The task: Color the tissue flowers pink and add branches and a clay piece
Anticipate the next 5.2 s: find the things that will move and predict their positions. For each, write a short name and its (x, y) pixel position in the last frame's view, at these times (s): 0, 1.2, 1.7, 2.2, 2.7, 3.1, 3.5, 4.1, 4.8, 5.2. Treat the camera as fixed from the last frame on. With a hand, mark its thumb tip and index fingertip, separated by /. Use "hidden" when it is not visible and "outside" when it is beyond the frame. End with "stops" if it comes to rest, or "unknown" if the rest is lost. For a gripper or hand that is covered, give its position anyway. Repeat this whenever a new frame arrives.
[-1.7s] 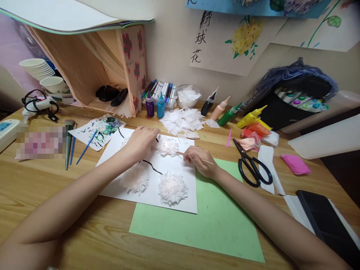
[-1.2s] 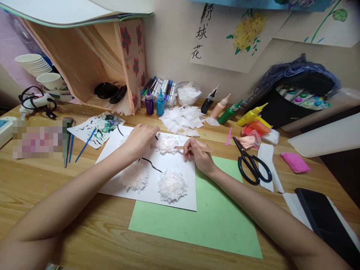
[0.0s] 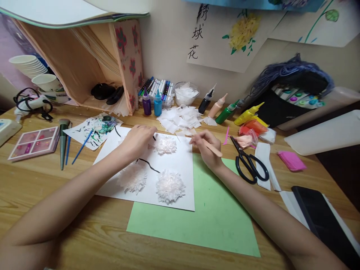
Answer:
wooden craft stick: (208, 146) (195, 141) (181, 154) (190, 157) (184, 162) (183, 162) (182, 156) (183, 157) (178, 135) (200, 143)
small white tissue square: hidden (179, 141) (165, 157) (165, 157) (165, 157) (164, 155) hidden hidden hidden hidden
right hand: (195, 136)/(194, 144) (184, 139)/(191, 136) (171, 157)/(177, 153) (181, 153)/(178, 156) (180, 158)/(177, 167) (179, 158)/(176, 167) (176, 148)/(177, 162) (178, 148)/(177, 163) (170, 126)/(170, 146) (187, 138)/(190, 140)

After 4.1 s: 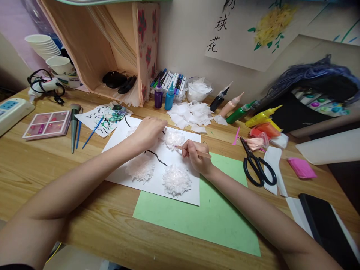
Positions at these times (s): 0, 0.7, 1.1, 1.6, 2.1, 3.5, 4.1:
wooden craft stick: (193, 151) (190, 129) (211, 140) (212, 135) (222, 134) (201, 149) (203, 159)
small white tissue square: hidden hidden hidden (201, 128) (209, 130) (189, 145) (184, 150)
right hand: (190, 142)/(185, 157) (183, 120)/(180, 140) (198, 134)/(200, 136) (207, 129)/(205, 130) (217, 131)/(219, 130) (195, 147)/(197, 150) (199, 153)/(198, 164)

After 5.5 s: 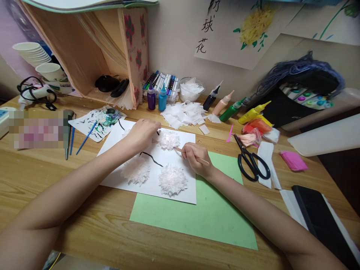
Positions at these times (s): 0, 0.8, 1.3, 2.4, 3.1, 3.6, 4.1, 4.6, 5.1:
wooden craft stick: (192, 156) (194, 156) (189, 156) (211, 135) (187, 154) (191, 156) (187, 155) (200, 157) (194, 160)
small white tissue square: (204, 130) (204, 130) (204, 130) (201, 130) (174, 151) (175, 153) (173, 153) (173, 155) (173, 156)
left hand: (152, 138)/(158, 131) (152, 138)/(158, 131) (152, 138)/(158, 131) (169, 148)/(173, 138) (168, 141)/(173, 138) (170, 147)/(178, 130) (168, 143)/(179, 131) (168, 142)/(177, 127) (171, 144)/(173, 141)
right hand: (187, 147)/(188, 159) (189, 146)/(189, 159) (183, 146)/(186, 159) (204, 133)/(206, 133) (180, 153)/(182, 154) (183, 156)/(186, 158) (180, 155)/(182, 157) (197, 151)/(191, 159) (192, 152)/(189, 165)

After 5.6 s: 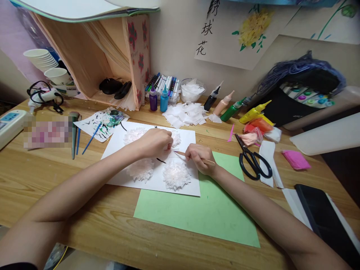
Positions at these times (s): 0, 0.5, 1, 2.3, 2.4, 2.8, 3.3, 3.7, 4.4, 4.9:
wooden craft stick: (195, 157) (189, 155) (187, 153) (190, 152) (188, 151) (191, 151) (190, 125) (192, 122) (186, 122) (180, 137)
small white tissue square: hidden hidden hidden hidden hidden hidden hidden hidden (177, 121) (167, 149)
left hand: (168, 148)/(167, 150) (168, 136)/(167, 136) (151, 128)/(164, 121) (153, 130)/(165, 119) (153, 130)/(165, 119) (153, 130)/(165, 119) (153, 128)/(163, 124) (155, 130)/(162, 130) stops
right hand: (191, 151)/(189, 163) (183, 151)/(184, 159) (182, 147)/(183, 156) (184, 142)/(186, 155) (183, 143)/(185, 155) (187, 141)/(188, 155) (182, 125)/(186, 122) (183, 119)/(187, 119) (182, 125)/(183, 124) (173, 147)/(178, 147)

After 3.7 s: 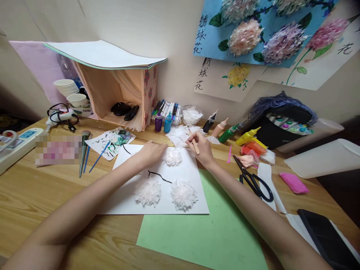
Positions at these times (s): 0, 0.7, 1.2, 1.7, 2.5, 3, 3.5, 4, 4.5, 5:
wooden craft stick: (195, 144) (189, 143) (185, 158) (191, 164) (184, 172) (187, 175) (183, 172) (186, 173) (186, 173) (183, 169)
small white tissue square: hidden (181, 142) (173, 169) (172, 166) (172, 166) hidden hidden hidden hidden hidden
right hand: (186, 141)/(189, 141) (184, 146)/(186, 145) (178, 168)/(182, 167) (194, 162)/(185, 170) (181, 169)/(186, 179) (186, 171)/(190, 184) (181, 167)/(184, 179) (187, 169)/(186, 181) (187, 169)/(187, 182) (182, 164)/(183, 176)

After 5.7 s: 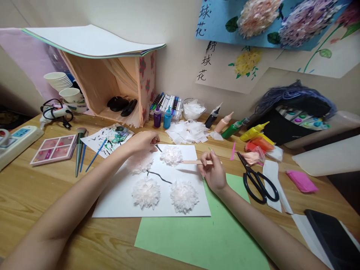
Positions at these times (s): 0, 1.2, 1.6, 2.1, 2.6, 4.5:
wooden craft stick: (197, 162) (252, 132) (270, 169) hidden hidden (240, 228)
white sheet with tissue flowers: (157, 178) (156, 166) (168, 191) (212, 186) (194, 211) (166, 203)
left hand: (157, 149)/(158, 143) (149, 129)/(149, 131) (169, 145)/(168, 146) (159, 163)/(161, 166) (143, 183)/(141, 176) (47, 169)/(54, 141)
right hand: (215, 150)/(206, 165) (228, 153)/(223, 153) (215, 159)/(209, 156) (268, 178)/(255, 172) (288, 195)/(256, 176) (224, 187)/(218, 173)

